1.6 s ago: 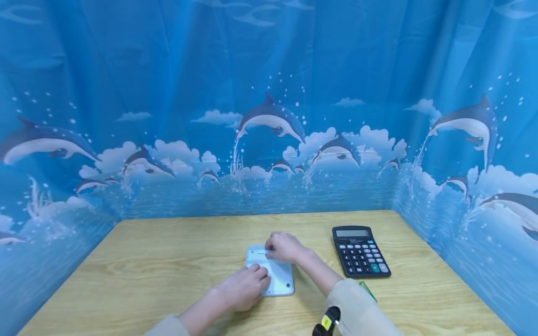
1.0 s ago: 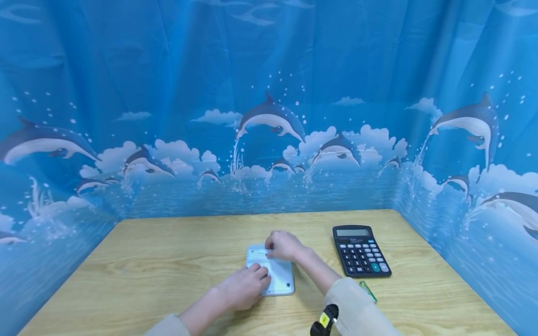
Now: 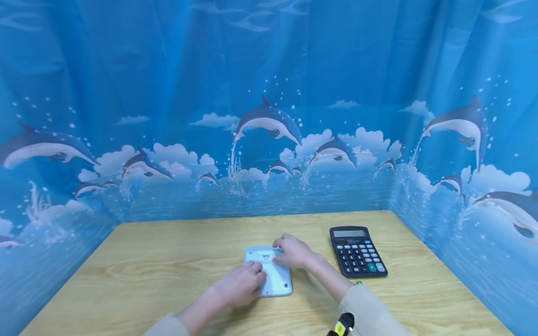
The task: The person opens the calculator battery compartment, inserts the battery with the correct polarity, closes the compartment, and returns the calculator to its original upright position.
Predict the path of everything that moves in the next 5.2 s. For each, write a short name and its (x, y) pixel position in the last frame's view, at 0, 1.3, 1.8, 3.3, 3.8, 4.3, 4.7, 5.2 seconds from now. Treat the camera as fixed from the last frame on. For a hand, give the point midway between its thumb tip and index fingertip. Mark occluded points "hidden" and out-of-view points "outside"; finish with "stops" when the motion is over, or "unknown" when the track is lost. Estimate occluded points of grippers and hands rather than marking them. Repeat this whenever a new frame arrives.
light blue calculator: (268, 272) (268, 272) (267, 271) (263, 267) (261, 267) (259, 261) (257, 251) (253, 238)
left hand: (261, 286) (256, 259) (256, 259) (255, 255) (253, 253) (248, 249) (246, 239) (247, 231)
right hand: (272, 255) (281, 263) (279, 264) (278, 262) (273, 264) (266, 256) (264, 248) (259, 248)

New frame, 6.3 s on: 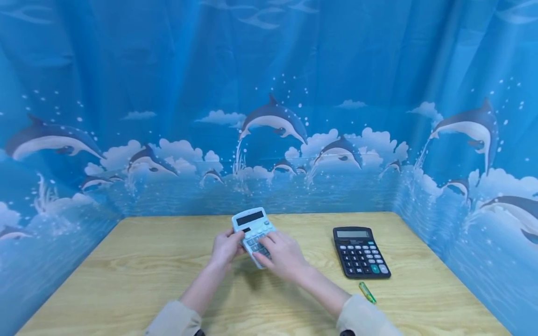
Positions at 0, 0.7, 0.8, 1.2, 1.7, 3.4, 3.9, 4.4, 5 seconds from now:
light blue calculator: (256, 238) (254, 252) (253, 252) (249, 249) (239, 247) (186, 254) stops
left hand: (241, 233) (234, 241) (233, 242) (230, 237) (220, 243) unknown
right hand: (255, 250) (262, 248) (260, 249) (255, 248) (247, 244) (200, 253) (195, 253) (196, 251) (224, 236)

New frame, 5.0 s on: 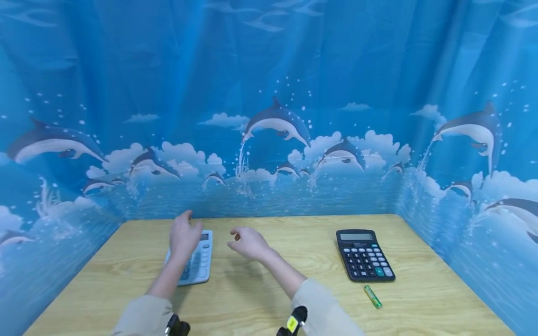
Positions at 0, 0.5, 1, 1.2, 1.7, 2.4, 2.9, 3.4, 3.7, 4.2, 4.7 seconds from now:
black calculator: (364, 255) (364, 255) (364, 255) (364, 255) (364, 255) (364, 255) (364, 255) (364, 254) (364, 254) (356, 248) (343, 243)
left hand: (193, 217) (234, 218) (267, 219) (281, 220) (304, 226) (323, 244) (341, 253) (348, 260) (348, 261) (338, 255) (321, 244)
right hand: (228, 239) (262, 233) (302, 222) (315, 220) (345, 220) (375, 235) (381, 248) (378, 253) (376, 254) (370, 247) (357, 240)

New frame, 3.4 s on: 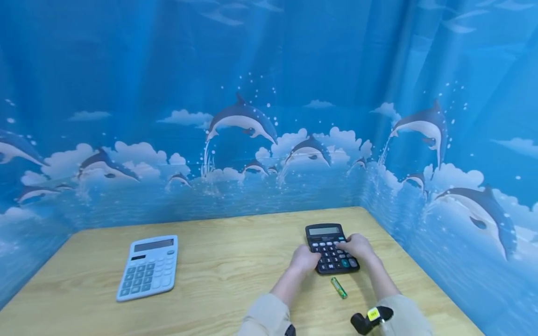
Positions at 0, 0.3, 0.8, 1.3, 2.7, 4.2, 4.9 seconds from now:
black calculator: (331, 248) (331, 248) (323, 243) (311, 239) (262, 240) (248, 238) (251, 234)
left hand: (316, 255) (317, 256) (307, 251) (291, 241) (241, 237) (230, 243) (238, 231)
right hand: (344, 246) (343, 246) (337, 240) (325, 235) (278, 239) (262, 237) (265, 234)

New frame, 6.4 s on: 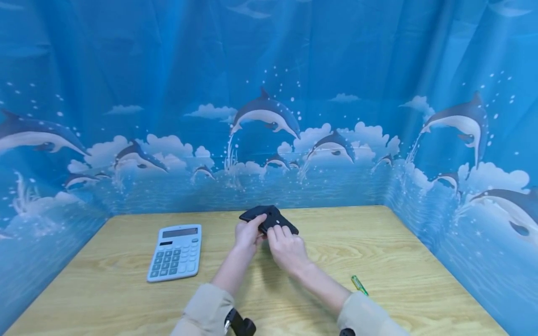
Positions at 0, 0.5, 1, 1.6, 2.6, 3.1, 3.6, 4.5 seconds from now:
black calculator: (270, 225) (266, 229) (271, 244) (271, 252) (264, 260) stops
left hand: (261, 216) (253, 219) (260, 230) (257, 236) (247, 242) (245, 249) (243, 253) (253, 262)
right hand: (272, 233) (271, 238) (285, 227) (280, 236) (275, 245) stops

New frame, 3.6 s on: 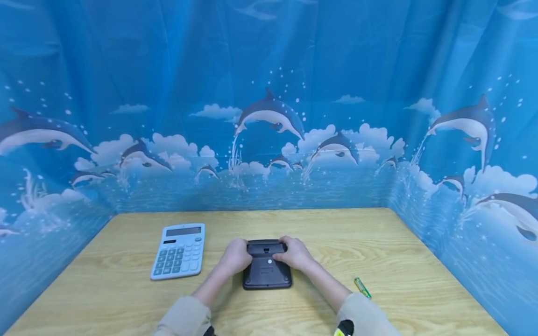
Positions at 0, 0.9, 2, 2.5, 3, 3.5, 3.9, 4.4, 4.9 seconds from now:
left hand: (246, 253) (256, 262) (258, 285) stops

